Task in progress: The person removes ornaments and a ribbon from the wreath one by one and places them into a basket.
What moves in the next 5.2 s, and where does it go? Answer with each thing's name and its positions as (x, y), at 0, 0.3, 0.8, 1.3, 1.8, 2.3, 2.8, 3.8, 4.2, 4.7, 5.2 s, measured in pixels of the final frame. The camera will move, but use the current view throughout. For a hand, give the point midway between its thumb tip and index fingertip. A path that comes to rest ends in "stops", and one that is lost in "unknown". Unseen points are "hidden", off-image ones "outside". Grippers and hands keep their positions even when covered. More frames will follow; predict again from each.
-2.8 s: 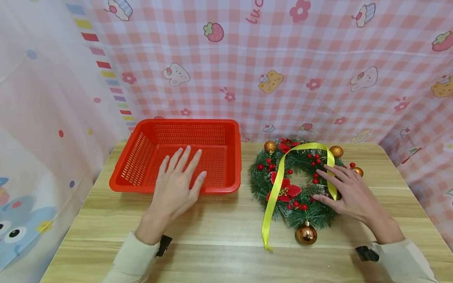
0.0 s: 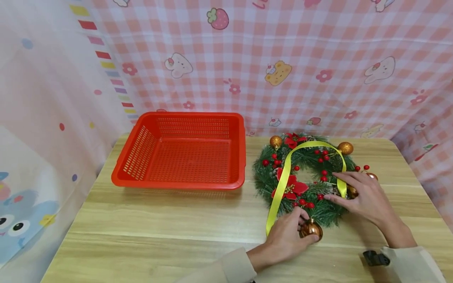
shiny copper ball ornament: (311, 231) (312, 232) (313, 225) (315, 213) (309, 202) (303, 194) (307, 199) (309, 224) (310, 213) (288, 203) (254, 177)
left hand: (309, 224) (309, 223) (309, 216) (310, 205) (303, 189) (295, 180) (301, 183) (311, 215) (307, 206) (285, 195) (250, 171)

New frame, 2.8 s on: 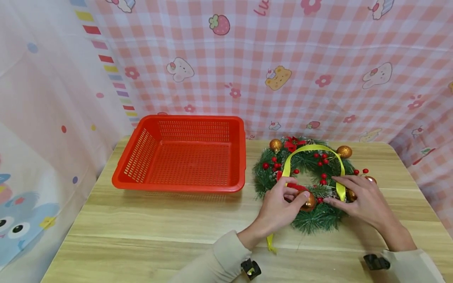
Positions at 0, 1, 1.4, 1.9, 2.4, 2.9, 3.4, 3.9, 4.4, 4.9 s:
shiny copper ball ornament: (306, 202) (308, 226) (309, 215) (288, 205) (255, 179) (226, 166) (210, 160) (206, 159) (215, 180) hidden
left hand: (301, 185) (311, 218) (307, 208) (285, 198) (251, 173) (222, 160) (205, 155) (202, 154) (209, 153) (239, 163)

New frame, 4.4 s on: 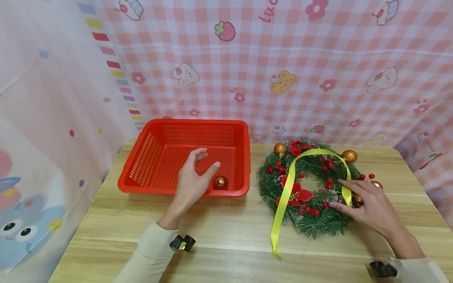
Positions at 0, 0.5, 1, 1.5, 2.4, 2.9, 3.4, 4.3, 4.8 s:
green Christmas wreath with yellow ribbon: (310, 187) (310, 187) (307, 188) (303, 190) (305, 191) (304, 192) (301, 195) stops
left hand: (213, 156) (243, 166) (249, 170) stops
right hand: (329, 191) (329, 191) (323, 194) (312, 196) (342, 167) (334, 175) (336, 181) (334, 191) (339, 167)

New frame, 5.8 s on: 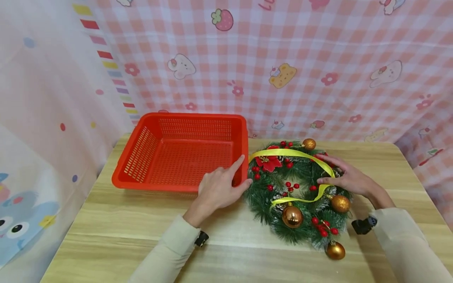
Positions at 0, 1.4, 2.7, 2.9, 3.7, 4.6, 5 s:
shiny copper ball ornament: (292, 216) (292, 216) (292, 216) (292, 216) (291, 207) (295, 202) (299, 192)
left hand: (246, 166) (246, 167) (247, 167) (247, 168) (276, 192) (280, 186) (280, 179)
right hand: (312, 166) (326, 171) (324, 179) stops

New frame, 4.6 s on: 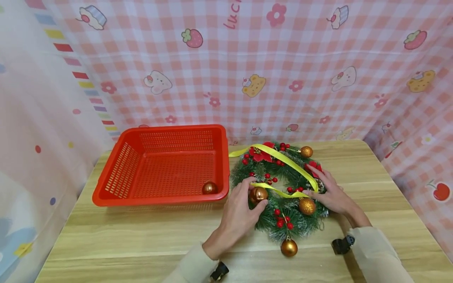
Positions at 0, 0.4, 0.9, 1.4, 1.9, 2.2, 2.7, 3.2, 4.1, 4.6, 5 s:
shiny copper ball ornament: (258, 196) (259, 188) (258, 179) (260, 172) (269, 174) (273, 182) (267, 192) (262, 192) (269, 171) (270, 176) (258, 176)
left hand: (259, 187) (259, 181) (259, 171) (262, 165) (270, 167) (274, 175) (269, 185) (263, 186) (269, 166) (269, 168) (257, 169)

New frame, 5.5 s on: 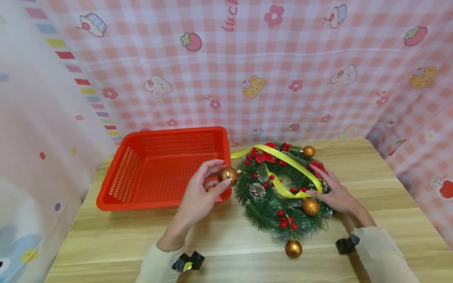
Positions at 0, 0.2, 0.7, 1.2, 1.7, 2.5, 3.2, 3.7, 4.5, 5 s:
shiny copper ball ornament: (228, 176) (218, 176) (199, 175) (192, 172) (195, 192) stops
matte gold ball ornament: (293, 248) (293, 248) (293, 248) (293, 248) (293, 248) (293, 248) (293, 248) (294, 249) (285, 255) (282, 252)
left hand: (227, 170) (217, 170) (199, 170) (193, 167) (188, 165) (253, 187) (285, 246) (294, 247) (290, 250) (284, 245)

